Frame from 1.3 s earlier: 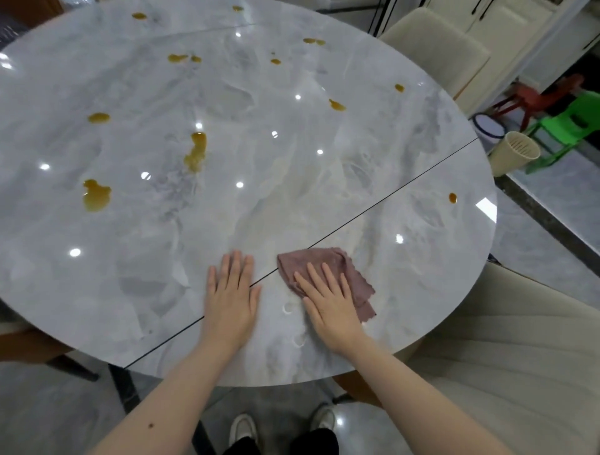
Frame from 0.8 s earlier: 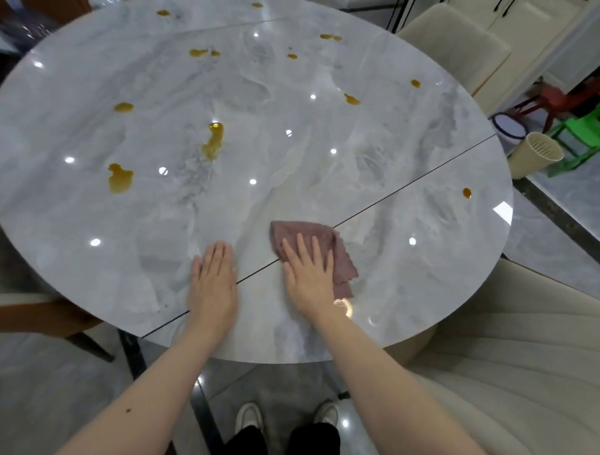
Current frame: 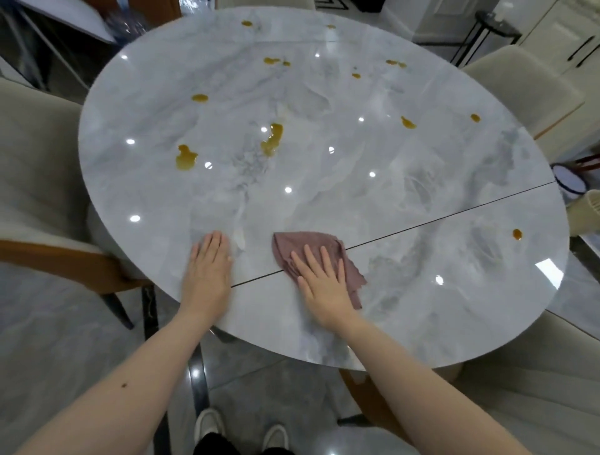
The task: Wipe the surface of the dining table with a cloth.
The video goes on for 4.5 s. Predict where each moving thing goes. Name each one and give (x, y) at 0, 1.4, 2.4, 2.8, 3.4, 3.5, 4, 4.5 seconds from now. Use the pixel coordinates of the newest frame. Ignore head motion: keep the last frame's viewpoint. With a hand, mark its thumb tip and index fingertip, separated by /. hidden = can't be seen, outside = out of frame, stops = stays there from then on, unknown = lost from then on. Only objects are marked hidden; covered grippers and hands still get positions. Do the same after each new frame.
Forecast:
mauve cleaning cloth: (319, 262) (184, 168) (206, 123) (208, 97) (228, 117) (246, 115) (271, 134) (255, 138)
left hand: (228, 256)/(220, 235) (140, 148)/(127, 131) (150, 106)/(149, 93) (154, 96)/(152, 85) (179, 102)/(170, 87) (182, 102)/(172, 90) (201, 112)/(193, 105) (199, 110)/(193, 104)
right hand: (299, 274)/(296, 250) (158, 184)/(160, 169) (182, 128)/(187, 112) (189, 99)/(193, 87) (210, 120)/(215, 106) (228, 117)/(235, 105) (254, 134)/(265, 125) (235, 143)/(245, 133)

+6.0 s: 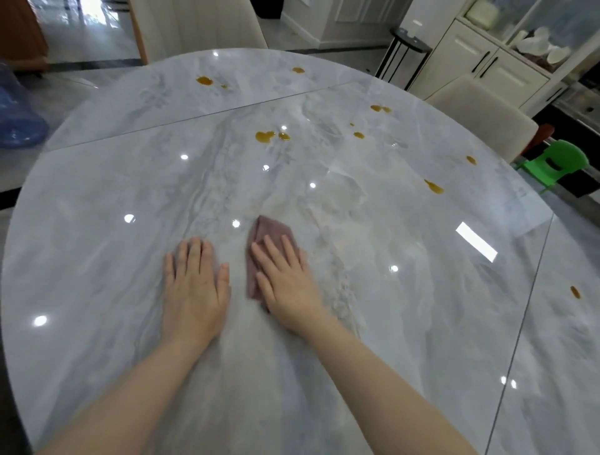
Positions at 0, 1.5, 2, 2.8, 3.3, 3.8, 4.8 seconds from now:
mauve cleaning cloth: (272, 253) (266, 272) (252, 339) (250, 409) outside outside outside
left hand: (222, 266)/(201, 251) (180, 256)/(168, 249) (178, 318)/(163, 298) (179, 344)/(179, 326) (152, 446)/(155, 402) outside outside
right hand: (259, 274)/(255, 248) (267, 296)/(251, 268) (248, 374)/(234, 336) (260, 438)/(241, 409) (236, 444)/(199, 438) outside outside

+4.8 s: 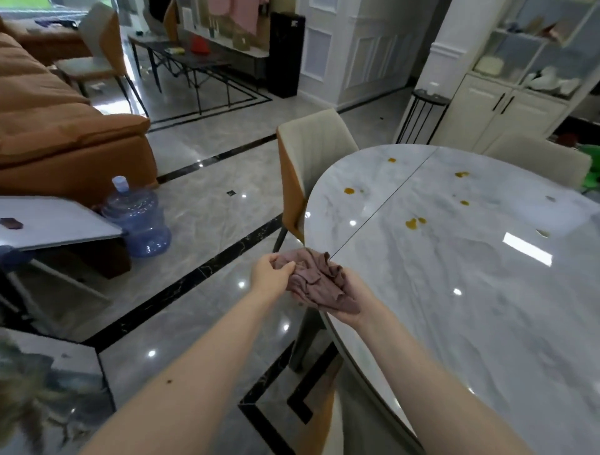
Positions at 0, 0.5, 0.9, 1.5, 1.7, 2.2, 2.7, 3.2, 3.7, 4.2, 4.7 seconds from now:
mauve cleaning cloth: (316, 279) (328, 234) (375, 222) (401, 231) (395, 236) (427, 235) (411, 229) (403, 225) (401, 226) (391, 203) (361, 199)
left hand: (292, 263)/(286, 258) (315, 217)/(314, 214) (364, 211)/(364, 209) (391, 214)/(398, 202) (383, 218)/(401, 195) (384, 216)/(412, 196) (385, 213)/(412, 194) (385, 214)/(412, 194) (384, 211)/(409, 193) (343, 177)/(357, 170) (331, 186)/(352, 166)
right hand: (323, 265)/(303, 265) (336, 222)/(320, 220) (382, 212)/(367, 206) (412, 221)/(416, 224) (400, 223)/(419, 238) (424, 222)/(441, 226) (399, 222)/(409, 219) (390, 216)/(401, 212) (388, 216)/(398, 214) (380, 192)/(391, 190) (354, 186)/(370, 191)

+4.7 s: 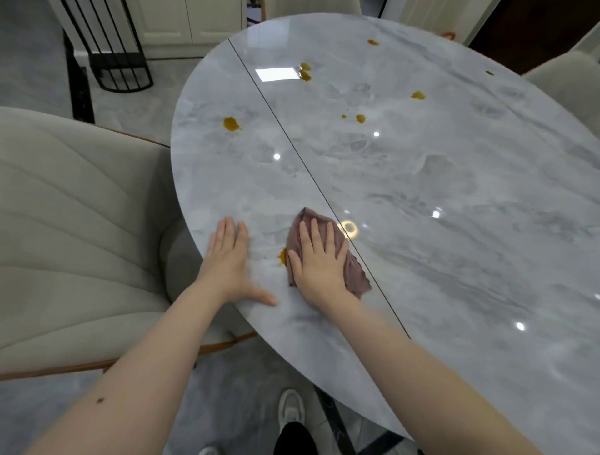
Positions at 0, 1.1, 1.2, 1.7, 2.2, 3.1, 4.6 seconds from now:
mauve cleaning cloth: (323, 254) (318, 289) (322, 294) (319, 287) (308, 293) (383, 296) (367, 175)
left hand: (282, 298)/(239, 215) (278, 300)/(238, 217) (279, 301)/(240, 219) (284, 307)/(255, 224) (283, 309)/(255, 225) (314, 247)/(285, 218) (279, 218)/(251, 201)
right hand: (293, 247)/(305, 222) (308, 291)/(286, 281) (321, 286)/(297, 280) (319, 321)/(303, 293) (310, 322)/(293, 300) (379, 316)/(365, 291) (350, 178)/(351, 163)

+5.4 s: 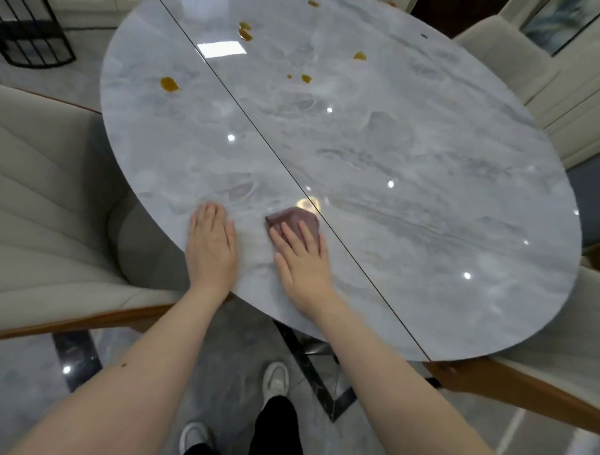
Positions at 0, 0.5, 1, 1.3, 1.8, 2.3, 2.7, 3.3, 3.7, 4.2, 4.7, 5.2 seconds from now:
mauve cleaning cloth: (295, 232) (318, 248) (273, 254) (188, 208) outside (55, 49) (88, 34) (139, 48) (172, 104) (165, 59) (164, 48) (174, 50)
left hand: (228, 220)/(216, 207) (232, 227)/(217, 209) (248, 210)/(256, 217) (158, 171)/(152, 158) outside (35, 7)/outside (96, 8)/outside (149, 25)/(171, 33) (162, 42)/(179, 54) (174, 21)/(197, 34) stops
right hand: (279, 253)/(274, 230) (307, 266)/(296, 241) (272, 253)/(267, 229) (174, 195)/(177, 176) outside (47, 33)/(58, 29) (96, 30)/(107, 22) (142, 49)/(154, 37) (176, 95)/(204, 103) (162, 46)/(186, 70) (160, 37)/(183, 58) (172, 41)/(193, 58)

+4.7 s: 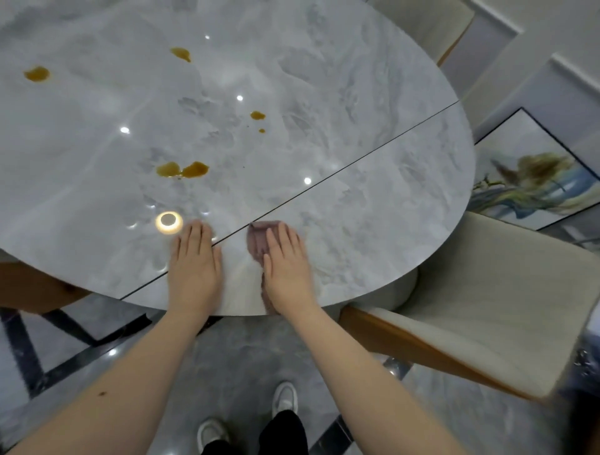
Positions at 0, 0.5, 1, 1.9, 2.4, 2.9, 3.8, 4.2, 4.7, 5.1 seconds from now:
mauve cleaning cloth: (268, 256) (262, 248) (323, 270) (270, 276) (289, 256) (345, 211) (306, 231) (309, 224) (320, 196) (303, 136)
left hand: (213, 247)/(202, 232) (212, 245)/(204, 230) (227, 245)/(217, 230) (212, 240)/(211, 223) (239, 239)/(235, 227) (256, 217)/(253, 212) (298, 241)/(295, 238) (302, 213)/(300, 203) (292, 117)/(278, 101) (310, 35)/(305, 13)
right hand: (267, 256)/(270, 236) (265, 244)/(267, 226) (323, 229)/(319, 225) (254, 288)/(239, 268) (281, 268)/(268, 242) (337, 208)/(340, 189) (322, 242)/(323, 238) (316, 235)/(316, 237) (369, 135)/(365, 154) (361, 149)/(365, 139)

